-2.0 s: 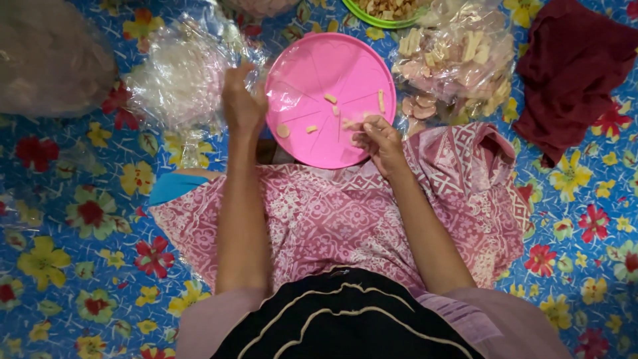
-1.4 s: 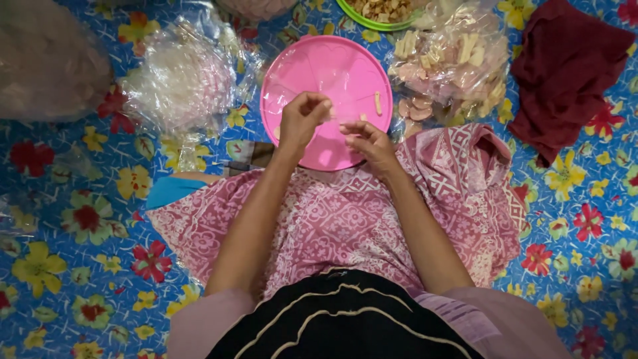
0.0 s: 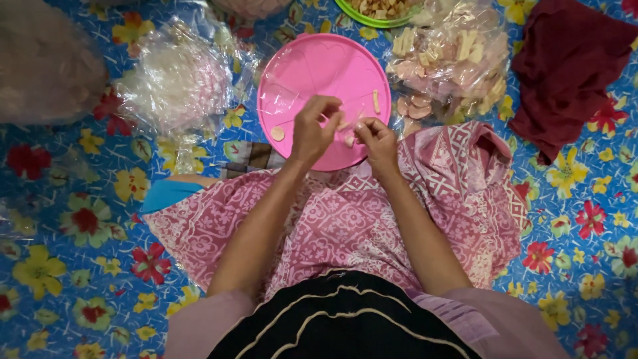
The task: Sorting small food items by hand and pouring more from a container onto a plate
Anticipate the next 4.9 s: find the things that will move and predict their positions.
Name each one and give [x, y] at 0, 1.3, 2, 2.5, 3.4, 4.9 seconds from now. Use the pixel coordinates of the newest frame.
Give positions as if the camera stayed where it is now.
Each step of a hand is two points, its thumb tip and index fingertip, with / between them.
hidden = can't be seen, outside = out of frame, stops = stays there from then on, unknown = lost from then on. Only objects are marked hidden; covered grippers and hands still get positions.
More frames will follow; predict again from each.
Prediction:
small clear plastic bag: [345, 122] [342, 131] [347, 131] [331, 116] [346, 127] [333, 119]
left hand: [343, 115]/[341, 103] [337, 133]/[342, 122] [347, 138]/[348, 120] [327, 114]/[326, 100] [340, 129]/[342, 117] [329, 118]/[328, 102]
right hand: [357, 124]/[357, 125] [350, 140]/[344, 135] [355, 142]/[351, 129] [366, 124]/[365, 113] [356, 126]/[359, 117] [344, 134]/[343, 125]

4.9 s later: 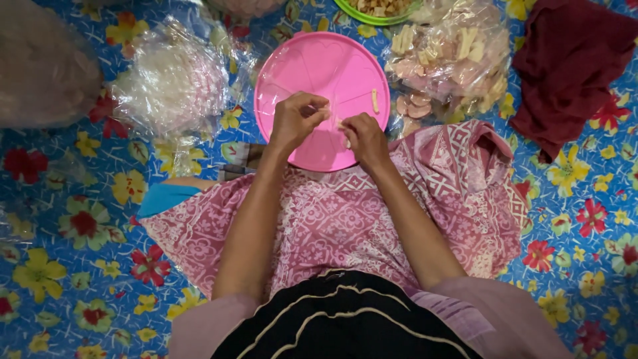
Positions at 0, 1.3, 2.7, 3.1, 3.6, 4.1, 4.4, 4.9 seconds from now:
small clear plastic bag: [332, 118] [344, 121] [319, 106] [294, 98] [296, 111] [311, 121] [316, 126] [322, 128]
left hand: [328, 117]/[327, 100] [340, 125]/[345, 104] [309, 102]/[311, 89] [293, 97]/[289, 79] [293, 117]/[291, 95] [302, 128]/[301, 108] [312, 135]/[314, 114] [316, 134]/[320, 116]
right hand: [344, 132]/[342, 124] [352, 120]/[356, 116] [353, 113]/[350, 105] [324, 105]/[322, 94] [320, 110]/[321, 99] [328, 124]/[328, 112] [331, 125]/[332, 117] [329, 125]/[334, 117]

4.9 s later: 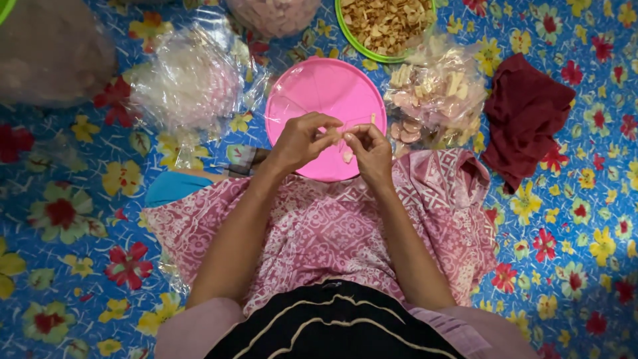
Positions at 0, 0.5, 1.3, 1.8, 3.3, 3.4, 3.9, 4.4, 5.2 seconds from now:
small clear plastic bag: [340, 136] [301, 104] [307, 112] [326, 124] [337, 135] [336, 135] [337, 133] [331, 143] [330, 145]
left hand: [336, 139]/[343, 123] [302, 101]/[302, 83] [307, 112]/[309, 94] [320, 123]/[327, 104] [330, 141]/[339, 118] [329, 145]/[338, 121] [335, 139]/[339, 115] [332, 145]/[335, 122] [329, 151]/[336, 128]
right hand: [345, 134]/[349, 128] [314, 133]/[308, 127] [288, 157]/[290, 147] [353, 137]/[357, 131] [350, 139]/[352, 132] [350, 139]/[351, 132] [342, 142]/[353, 127] [342, 147]/[351, 127] [344, 151]/[350, 126]

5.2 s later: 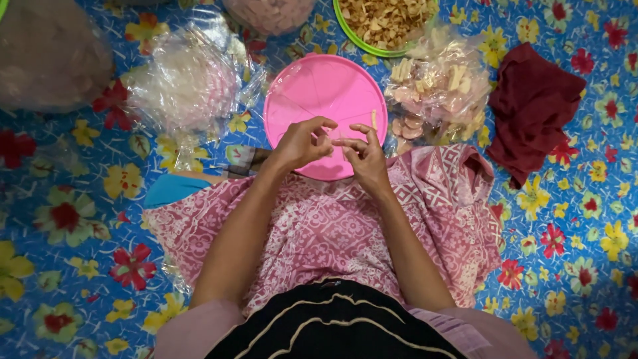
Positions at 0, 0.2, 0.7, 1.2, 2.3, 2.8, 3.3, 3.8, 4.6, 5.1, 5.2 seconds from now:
small clear plastic bag: [331, 146] [330, 141] [330, 127] [330, 126] [335, 143] [337, 144] [336, 146] [339, 148] [340, 153] [420, 124] [468, 114]
long pale stick cracker: [374, 119] [374, 119] [375, 117] [356, 124] [338, 143] hidden hidden hidden hidden hidden hidden
left hand: [330, 152]/[337, 129] [329, 140]/[337, 124] [325, 133]/[330, 115] [327, 133]/[331, 114] [330, 147]/[334, 127] [332, 149]/[336, 130] [333, 140]/[335, 136] [338, 151]/[343, 134] [336, 146]/[331, 145] [327, 120]/[329, 110] [327, 122]/[331, 112]
right hand: [345, 151]/[351, 126] [344, 147]/[351, 125] [375, 129]/[376, 117] [360, 136]/[360, 125] [346, 149]/[347, 143] [346, 147]/[348, 144] [347, 148]/[349, 143] [344, 151]/[345, 148] [343, 153]/[344, 153] [429, 138]/[429, 135] [477, 128]/[480, 125]

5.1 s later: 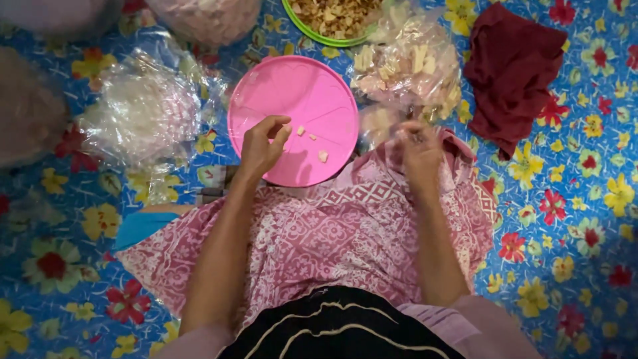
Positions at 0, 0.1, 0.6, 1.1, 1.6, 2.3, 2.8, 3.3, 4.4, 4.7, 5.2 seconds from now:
clear plastic tub of crackers: [204, 17] [204, 17] [204, 17] [204, 17] [204, 17] outside outside [236, 9] [258, 18] [261, 19] [261, 23]
small clear plastic bag: [381, 122] [431, 101] hidden hidden hidden hidden hidden hidden hidden hidden hidden
left hand: [289, 129]/[289, 118] [289, 131]/[292, 120] [292, 133]/[296, 127] [253, 117]/[262, 108] [272, 120]/[269, 114] outside [174, 12]/outside [223, 89]/[214, 85] [233, 98]/[219, 91] [238, 101]/[218, 89] [231, 106]/[218, 91]
right hand: [392, 135]/[392, 131] [443, 115]/[445, 112] [485, 64]/[483, 48] [346, 139]/[346, 129] [340, 140]/[340, 130] [338, 140]/[337, 132] [338, 139]/[336, 132] [336, 140]/[336, 131] [256, 54]/[250, 15] [218, 63]/[228, 8] [245, 92]/[248, 57]

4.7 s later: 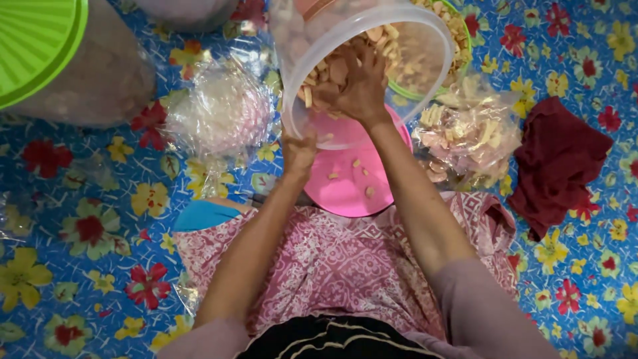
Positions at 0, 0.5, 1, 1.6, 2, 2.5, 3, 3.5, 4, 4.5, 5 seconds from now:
clear plastic tub of crackers: [359, 62] [359, 66] [356, 65] [359, 69] [357, 69] [355, 68] [353, 65] [332, 30] [339, 32] [331, 58] hidden
heap of pink and cream crackers: hidden [337, 108] [341, 132] [337, 140] [341, 160] [342, 173] [339, 173] [352, 164] [354, 161] [351, 165] [350, 167]
left hand: [315, 126]/[298, 110] [307, 129]/[299, 112] [307, 129]/[296, 112] [306, 123]/[297, 106] [309, 126]/[300, 110] [309, 126]/[302, 113] [308, 117]/[297, 106] [309, 42]/[302, 45] outside [235, 95]/[228, 87] [302, 186]/[288, 154]
right hand: [313, 90]/[339, 47] [327, 121]/[337, 90] [355, 87]/[362, 52] [339, 110]/[341, 84] [346, 143]/[348, 118] [320, 126]/[324, 97] [355, 167]/[350, 149] [366, 189]/[366, 174] [368, 183]/[368, 171] [376, 179]/[377, 166] [349, 204]/[376, 166]

